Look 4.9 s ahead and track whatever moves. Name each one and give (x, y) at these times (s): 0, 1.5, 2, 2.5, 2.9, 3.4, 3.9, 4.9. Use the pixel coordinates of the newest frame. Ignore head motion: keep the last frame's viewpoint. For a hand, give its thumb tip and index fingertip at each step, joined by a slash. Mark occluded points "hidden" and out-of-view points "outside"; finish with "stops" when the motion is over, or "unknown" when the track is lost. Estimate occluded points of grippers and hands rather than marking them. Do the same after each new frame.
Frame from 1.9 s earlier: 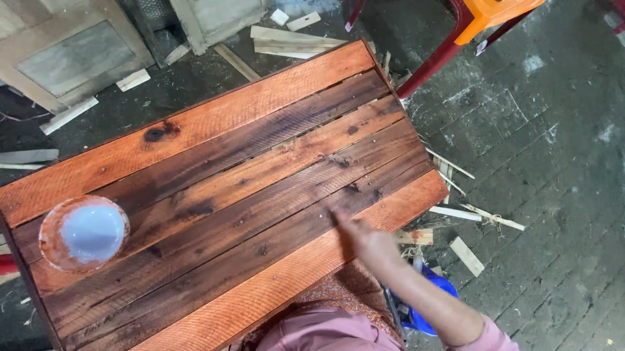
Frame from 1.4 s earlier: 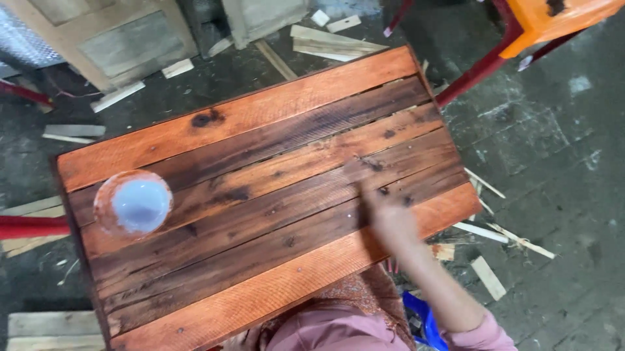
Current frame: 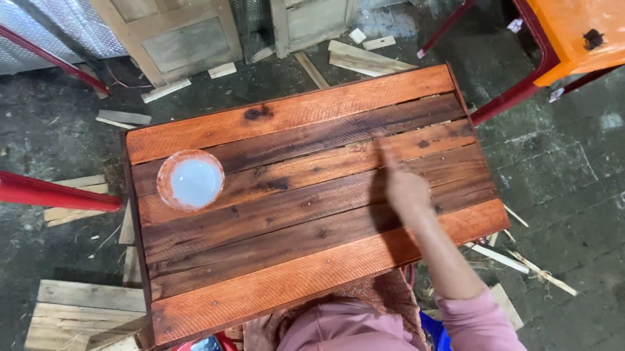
small orange-stained bowl of white liquid: (190, 181) (190, 181) (190, 181) (190, 181) (190, 181) (190, 181) (190, 181) (205, 165)
stained toothbrush: (386, 155) (166, 134) (213, 143) (244, 186) (315, 145) (352, 168) (290, 227) (340, 225)
right hand: (402, 183)/(382, 143) (192, 135)/(172, 138) (238, 143)/(215, 143) (280, 193)/(235, 182) (348, 173)/(317, 141) (382, 197)/(345, 155) (320, 254)/(285, 221) (359, 251)/(352, 225)

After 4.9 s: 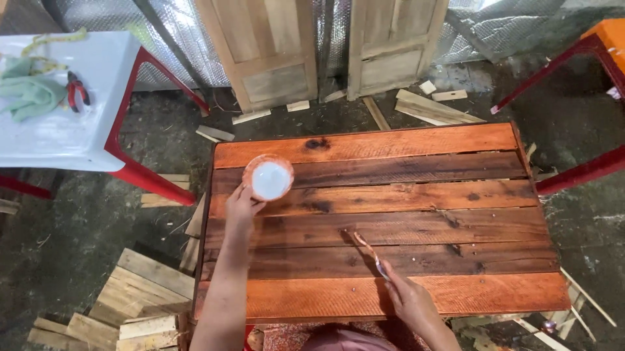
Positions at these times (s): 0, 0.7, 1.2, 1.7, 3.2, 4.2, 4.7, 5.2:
small orange-stained bowl of white liquid: (268, 178) (289, 166) stops
stained toothbrush: (374, 257) (306, 261) (248, 223) (242, 205) (256, 214) (274, 238) (264, 241) (224, 249)
left hand: (250, 187)/(254, 183) (312, 278)/(310, 257) (251, 237)/(249, 223) (244, 213)/(241, 207) (243, 233)/(244, 217) (260, 244)/(265, 256) (258, 251)/(257, 241) (225, 254)/(225, 265)
right hand: (389, 288)/(386, 259) (315, 289)/(313, 261) (407, 340)/(400, 339) (474, 272)/(432, 247) (392, 319)/(395, 320) (397, 323)/(400, 320) (398, 320)/(403, 328) (399, 322)/(399, 318)

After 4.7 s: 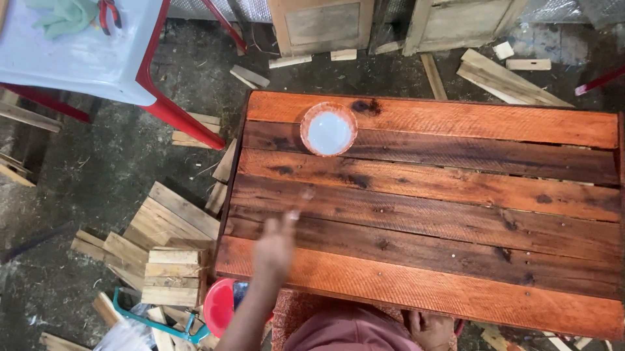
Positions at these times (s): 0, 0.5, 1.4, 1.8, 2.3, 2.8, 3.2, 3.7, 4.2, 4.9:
stained toothbrush: (294, 214) (251, 214) (228, 227) (223, 232) (217, 242) (221, 251) (204, 272) (236, 289) (205, 292) (312, 281)
left hand: (286, 224)/(287, 211) (252, 220)/(250, 230) (224, 248)/(228, 231) (222, 250)/(223, 239) (215, 263)/(216, 244) (216, 275)/(224, 247) (207, 295)/(207, 273) (234, 313)/(233, 296) (216, 306)/(215, 303) (299, 301)/(310, 278)

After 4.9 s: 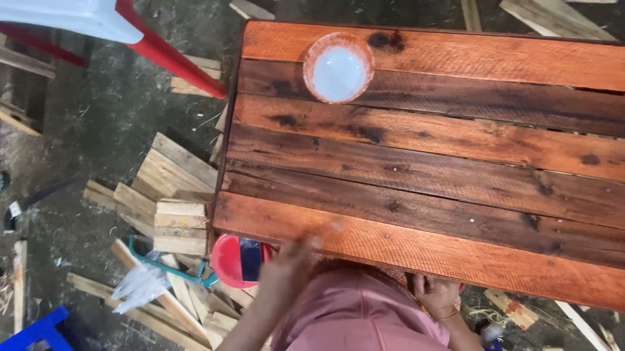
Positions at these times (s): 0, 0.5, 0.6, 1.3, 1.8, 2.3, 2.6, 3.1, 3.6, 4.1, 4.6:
stained toothbrush: (314, 241) (293, 198) (352, 209) (326, 164) (300, 151) (416, 203) (288, 185) (374, 221) (403, 235) (256, 220) (262, 232)
left hand: (301, 260)/(312, 238) (278, 226)/(288, 199) (326, 233)/(346, 202) (325, 167)/(313, 185) (292, 175)/(297, 157) (387, 224)/(403, 202) (278, 205)/(288, 191) (351, 241)/(370, 221) (369, 250)/(397, 232) (241, 245)/(246, 226) (257, 251)/(241, 219)

